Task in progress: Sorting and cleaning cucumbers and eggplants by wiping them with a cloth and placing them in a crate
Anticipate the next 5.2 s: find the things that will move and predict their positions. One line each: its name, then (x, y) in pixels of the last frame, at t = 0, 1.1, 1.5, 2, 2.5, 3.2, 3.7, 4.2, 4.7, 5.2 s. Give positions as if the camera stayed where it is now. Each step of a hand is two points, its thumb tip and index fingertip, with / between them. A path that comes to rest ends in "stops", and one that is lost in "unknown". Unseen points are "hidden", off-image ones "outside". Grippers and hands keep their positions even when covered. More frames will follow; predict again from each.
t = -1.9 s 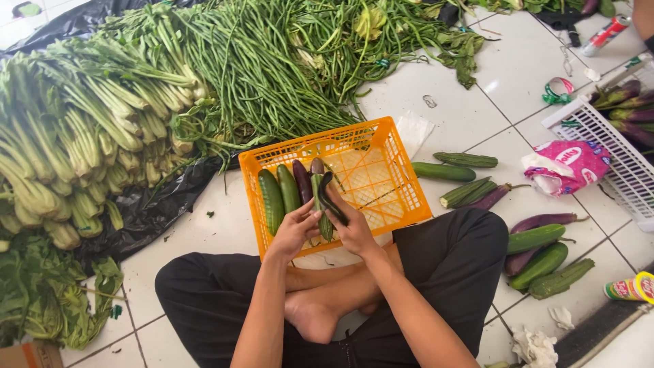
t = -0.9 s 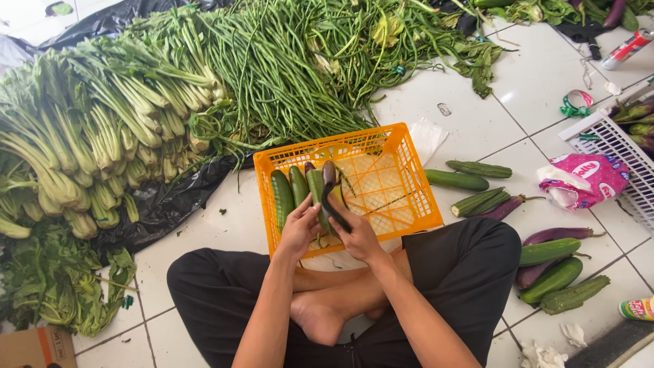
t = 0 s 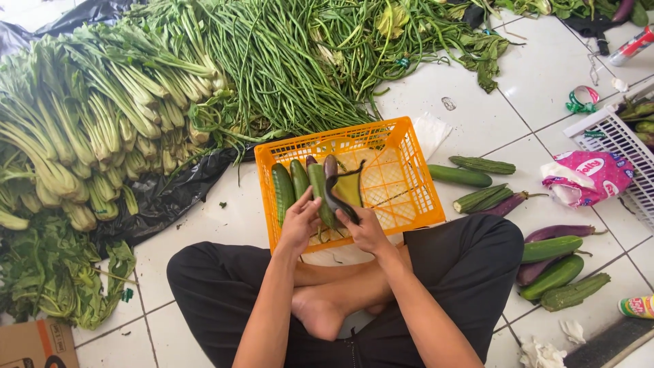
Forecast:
green ridged gourd: (321, 194) (325, 198) (320, 195) (319, 195) (330, 202) (331, 197) (336, 197) (332, 192) (334, 218) (335, 205)
yellow and gray cloth with black trim: (344, 192) (341, 195) (339, 195) (342, 193) (343, 198) (333, 204) (336, 201) (343, 189) (340, 189) (350, 190)
left hand: (319, 201)/(311, 186) (328, 205)/(318, 190) (323, 202)/(312, 189) (320, 203)/(310, 191) (325, 205)/(322, 194) (441, 342)/(454, 338) unknown
right hand: (334, 214)/(339, 228) (334, 212)/(330, 188) (334, 213)/(329, 191) (333, 215)/(327, 195) (332, 216)/(335, 186) (340, 213)/(340, 187) (343, 208)/(346, 184) (341, 208)/(341, 183) (334, 213)/(331, 186) (343, 206)/(338, 194)

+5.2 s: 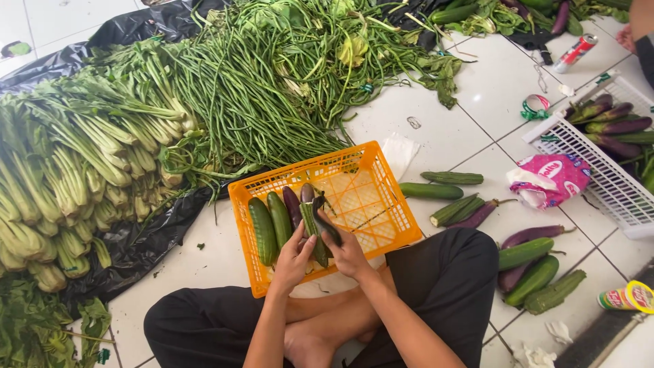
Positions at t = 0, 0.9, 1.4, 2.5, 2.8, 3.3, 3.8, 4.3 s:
green ridged gourd: (314, 233) (304, 228) (305, 227) (297, 221) (302, 227) (298, 224) (302, 229) (303, 230)
left hand: (312, 240)/(304, 222) (307, 237)/(295, 221) (310, 235)/(298, 220) (298, 233)/(297, 220) stops
right hand: (320, 235)/(315, 224) (315, 241)/(310, 220) (313, 239)/(308, 218) (308, 255)/(303, 228) (311, 243)/(306, 219) stops

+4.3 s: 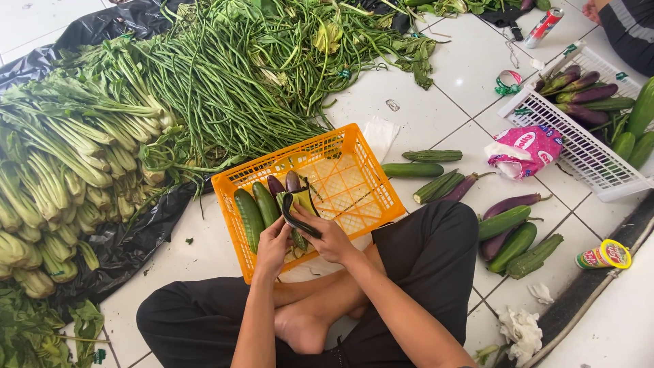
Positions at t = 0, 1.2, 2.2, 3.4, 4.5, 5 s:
green ridged gourd: (290, 219) (289, 217) (299, 221) (300, 222) (300, 223) (272, 211)
yellow and gray cloth with black trim: (299, 210) (301, 209) (309, 209) (312, 211) (319, 207) (295, 212)
left hand: (288, 225)/(286, 213) (291, 224)/(287, 210) (298, 224)/(292, 214) (301, 223)/(292, 217) (298, 224)/(295, 217) (277, 221)/(273, 210)
right hand: (298, 229)/(288, 210) (297, 227)/(289, 207) (308, 218)/(305, 229) (309, 217)/(316, 234) (317, 213)/(321, 230) (293, 240)/(283, 220)

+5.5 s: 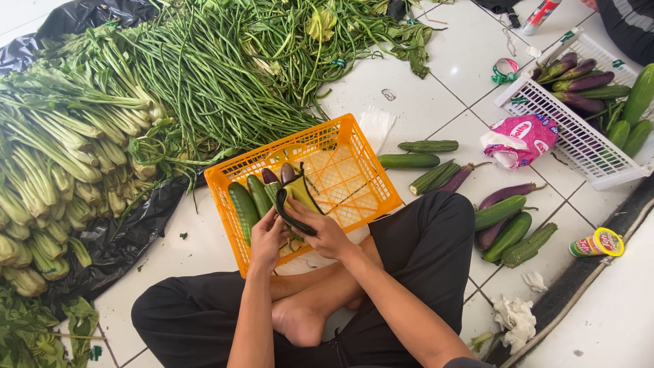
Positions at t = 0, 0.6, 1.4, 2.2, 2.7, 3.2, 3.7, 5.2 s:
green ridged gourd: (280, 208) (274, 205) (284, 210) (288, 213) (286, 212) (295, 219) (290, 216) (280, 211)

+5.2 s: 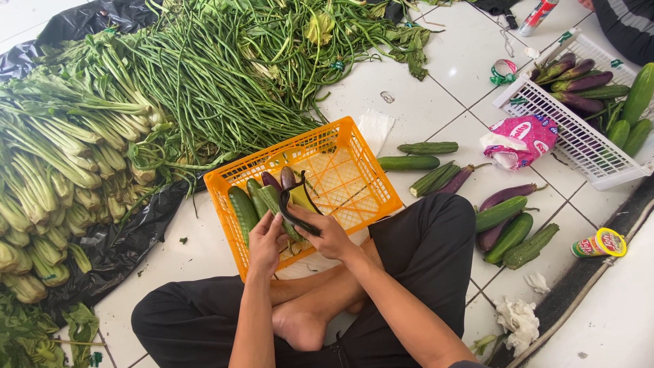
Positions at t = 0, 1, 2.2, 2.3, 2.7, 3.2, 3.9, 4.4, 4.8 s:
green ridged gourd: (279, 212) (273, 206) (282, 217) (282, 220) (260, 212) (258, 212) (274, 216) (273, 217) (284, 225)
yellow and gray cloth with black trim: (298, 205) (297, 210) (286, 212) (287, 213) (282, 215) (277, 219) (278, 223) (282, 221) (286, 214)
left hand: (278, 219)/(275, 207) (276, 217)/(274, 207) (281, 218)/(278, 212) (282, 219)/(278, 214) (267, 216)/(260, 212) (263, 216)/(257, 212) (271, 234)/(268, 208) (272, 234)/(268, 209) (283, 223)/(279, 214)
right hand: (295, 224)/(285, 206) (292, 229)/(283, 209) (285, 229)/(278, 210) (285, 228)/(278, 209) (274, 246)/(262, 223) (277, 247)/(262, 226) (278, 239)/(263, 221) (286, 238)/(270, 220) (287, 229)/(276, 207)

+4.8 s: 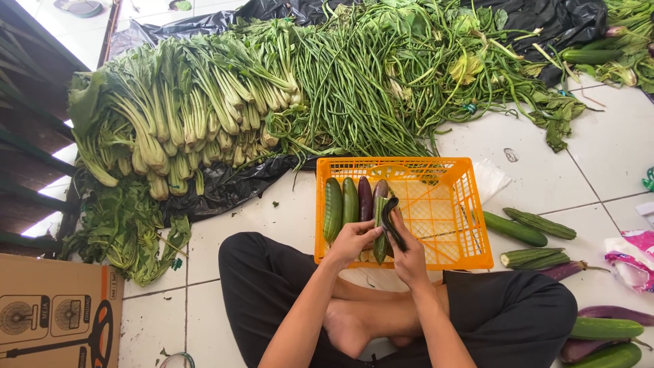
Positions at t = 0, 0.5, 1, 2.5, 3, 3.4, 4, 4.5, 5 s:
green ridged gourd: (380, 230) (377, 225) (381, 224) (390, 237) (390, 236) (377, 222) (385, 232) (393, 234) (388, 233)
yellow and gray cloth with black trim: (392, 221) (392, 218) (394, 221) (405, 219) (404, 221) (400, 218) (400, 221) (420, 219) (406, 221)
left hand: (382, 228)/(378, 218) (381, 227)/(371, 210) (381, 223)/(373, 206) (384, 230)/(384, 213) (385, 229)/(384, 211) (375, 221)/(367, 204) (382, 226)/(381, 209) (386, 229)/(385, 211) (381, 225)/(378, 208)
right hand: (387, 234)/(386, 211) (383, 235)/(380, 214) (388, 235)/(387, 214) (397, 234)/(397, 211) (392, 241)/(406, 209) (395, 236)/(394, 212) (395, 241)/(394, 212) (413, 225)/(409, 210) (400, 234)/(399, 209)

